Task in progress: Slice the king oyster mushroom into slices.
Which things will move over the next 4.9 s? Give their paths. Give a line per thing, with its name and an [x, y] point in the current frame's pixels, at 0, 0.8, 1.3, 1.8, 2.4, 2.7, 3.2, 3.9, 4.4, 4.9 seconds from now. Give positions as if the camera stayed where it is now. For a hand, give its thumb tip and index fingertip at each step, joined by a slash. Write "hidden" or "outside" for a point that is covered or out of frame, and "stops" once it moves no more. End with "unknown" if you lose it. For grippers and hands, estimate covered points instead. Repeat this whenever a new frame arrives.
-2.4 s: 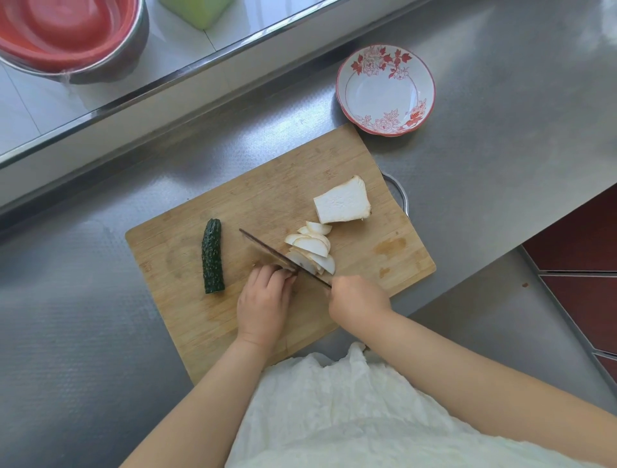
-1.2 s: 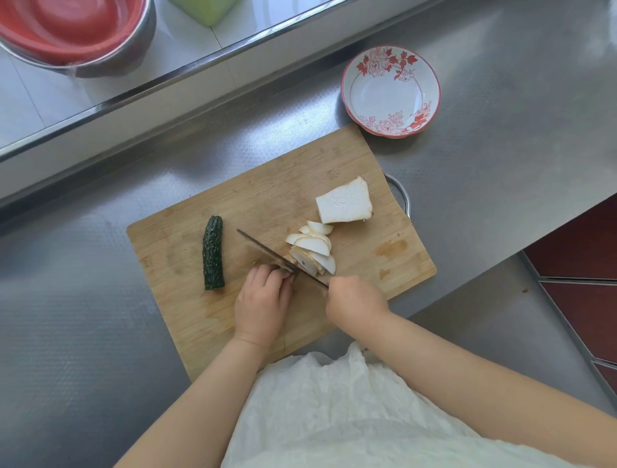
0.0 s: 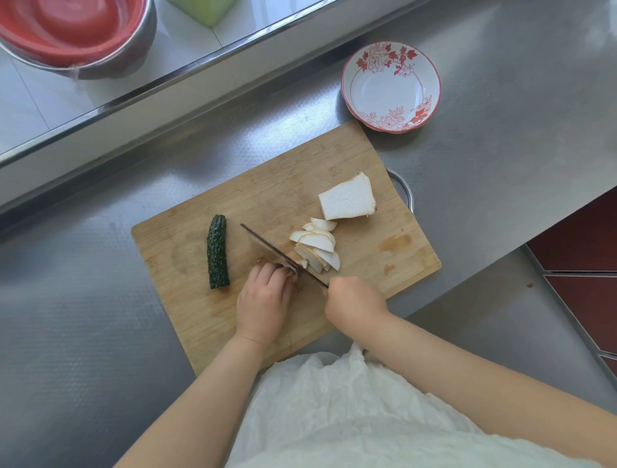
kitchen cleaver: [285, 257] [280, 269] [288, 255] [282, 272] [276, 266] [281, 251] [278, 272] [275, 263] [284, 263] [274, 270]
king oyster mushroom half: [290, 270] [286, 277] [289, 273] [286, 277] [285, 277] [288, 275] [284, 280] [284, 278] [286, 274] [281, 279]
right hand: [334, 291]/[334, 295] [344, 305]/[337, 305] [327, 288]/[333, 294] [343, 304]/[337, 306] [337, 306]/[332, 305] [320, 286]/[326, 291] [342, 308]/[334, 307] [331, 303]/[326, 302] [335, 302]/[334, 307] [334, 313]/[328, 316]

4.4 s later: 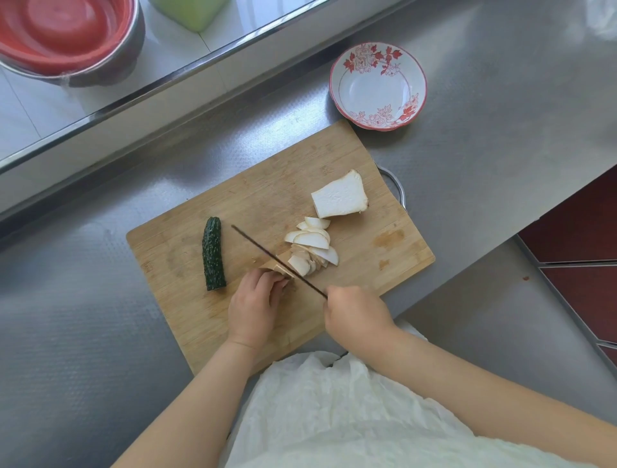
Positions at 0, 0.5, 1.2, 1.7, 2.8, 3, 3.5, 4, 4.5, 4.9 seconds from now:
kitchen cleaver: [280, 262] [270, 269] [291, 254] [278, 272] [289, 259] [283, 268] [278, 270] [282, 261] [277, 272] [274, 270]
left hand: [282, 278]/[277, 280] [279, 281]/[272, 281] [286, 294]/[272, 281] [286, 283]/[279, 281] [285, 279]/[283, 281] [286, 279]/[281, 281] [285, 280]/[279, 279] [285, 278]/[283, 280] [281, 283]/[279, 277] [280, 284]/[277, 279]

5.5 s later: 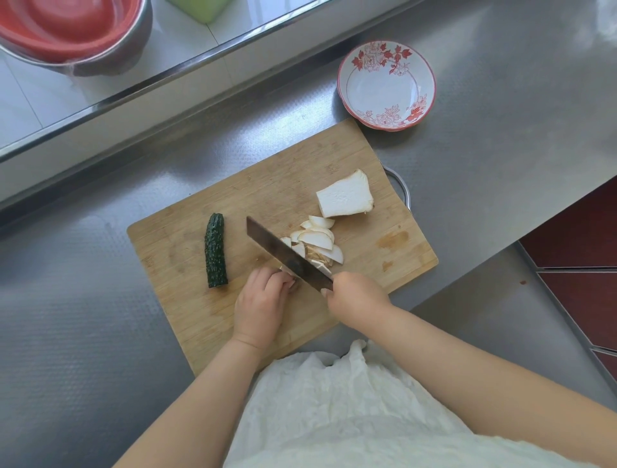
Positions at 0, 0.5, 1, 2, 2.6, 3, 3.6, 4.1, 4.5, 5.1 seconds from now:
kitchen cleaver: [287, 255] [278, 276] [276, 272] [281, 279] [276, 273] [298, 259] [280, 281] [282, 270] [278, 279] [275, 280]
king oyster mushroom half: [288, 276] [282, 283] [283, 283] [283, 287] [283, 282] [286, 280] [283, 287] [284, 283] [281, 286] [280, 288]
right hand: [325, 286]/[332, 291] [341, 302]/[337, 304] [340, 304]/[334, 303] [342, 308]/[338, 310] [335, 304]/[332, 307] [329, 293]/[339, 304] [343, 314]/[336, 313] [327, 301]/[332, 307] [335, 309]/[333, 309] [339, 315]/[332, 322]

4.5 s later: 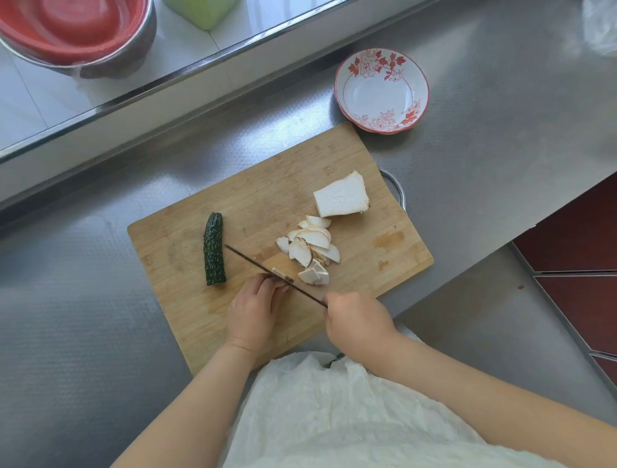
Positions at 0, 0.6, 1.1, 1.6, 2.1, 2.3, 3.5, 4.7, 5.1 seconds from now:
kitchen cleaver: [276, 276] [272, 277] [291, 259] [274, 280] [275, 274] [289, 258] [275, 276] [283, 278] [282, 279]
right hand: [331, 305]/[330, 306] [335, 312]/[329, 318] [323, 293]/[333, 303] [333, 313]/[328, 314] [321, 306]/[325, 309] [317, 293]/[325, 300] [323, 311]/[324, 316] [326, 313]/[327, 320] [319, 314]/[327, 322]

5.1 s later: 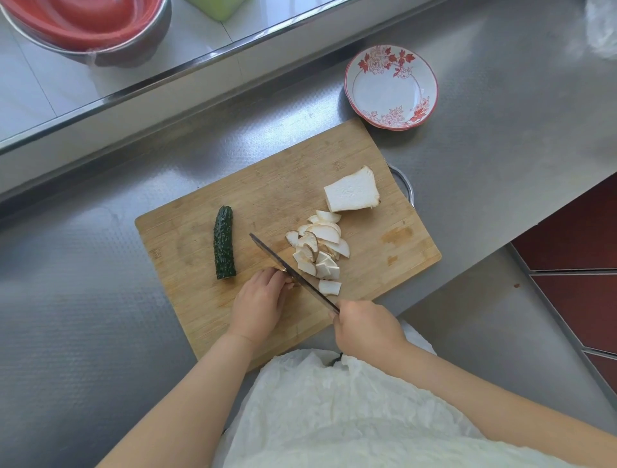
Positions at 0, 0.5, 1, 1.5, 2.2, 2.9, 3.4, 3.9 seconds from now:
kitchen cleaver: [294, 273] [291, 272] [299, 261] [293, 269] [291, 260] [292, 269] [290, 267] [284, 263]
right hand: [332, 308]/[339, 315] [336, 310]/[337, 318] [331, 297]/[338, 308] [330, 303]/[338, 316] [318, 295]/[328, 307] [325, 304]/[332, 311] [321, 302]/[329, 310] [314, 301]/[321, 307]

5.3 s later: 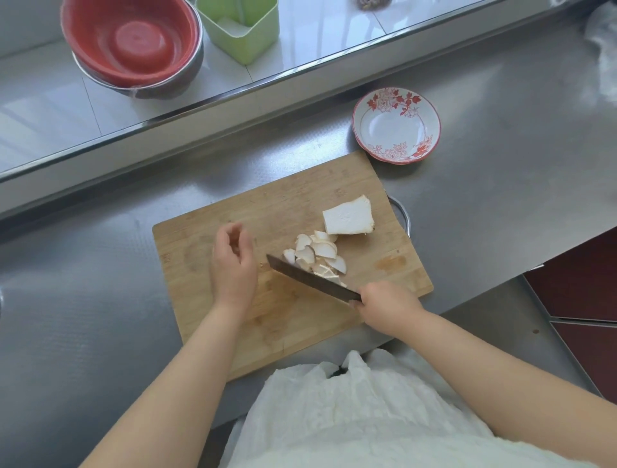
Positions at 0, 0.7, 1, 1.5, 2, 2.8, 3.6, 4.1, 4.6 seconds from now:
kitchen cleaver: [313, 280] [336, 296] [323, 280] [327, 254] [320, 241] [311, 256] [316, 252] [309, 256] [299, 260]
king oyster mushroom half: [349, 217] [359, 216] [313, 171] [238, 214] [279, 257] [281, 263] [288, 270] [295, 267] [296, 275]
pile of mushroom slices: [317, 256] [325, 272] [317, 254] [324, 233] [327, 220] [324, 228] stops
left hand: [246, 231]/[245, 224] [347, 232]/[363, 183] [331, 188]/[292, 154] [264, 219]/[218, 209] [281, 253]/[263, 254] [280, 279]/[262, 248] [301, 282]/[277, 261] [306, 278]/[280, 267] [296, 274]/[291, 270]
right hand: [353, 295]/[362, 303] [379, 296]/[385, 303] [362, 291]/[378, 302] [359, 270]/[369, 279] [352, 267]/[365, 279] [345, 280]/[350, 287] [349, 277]/[356, 286] [344, 278]/[349, 285] [347, 283]/[343, 283]

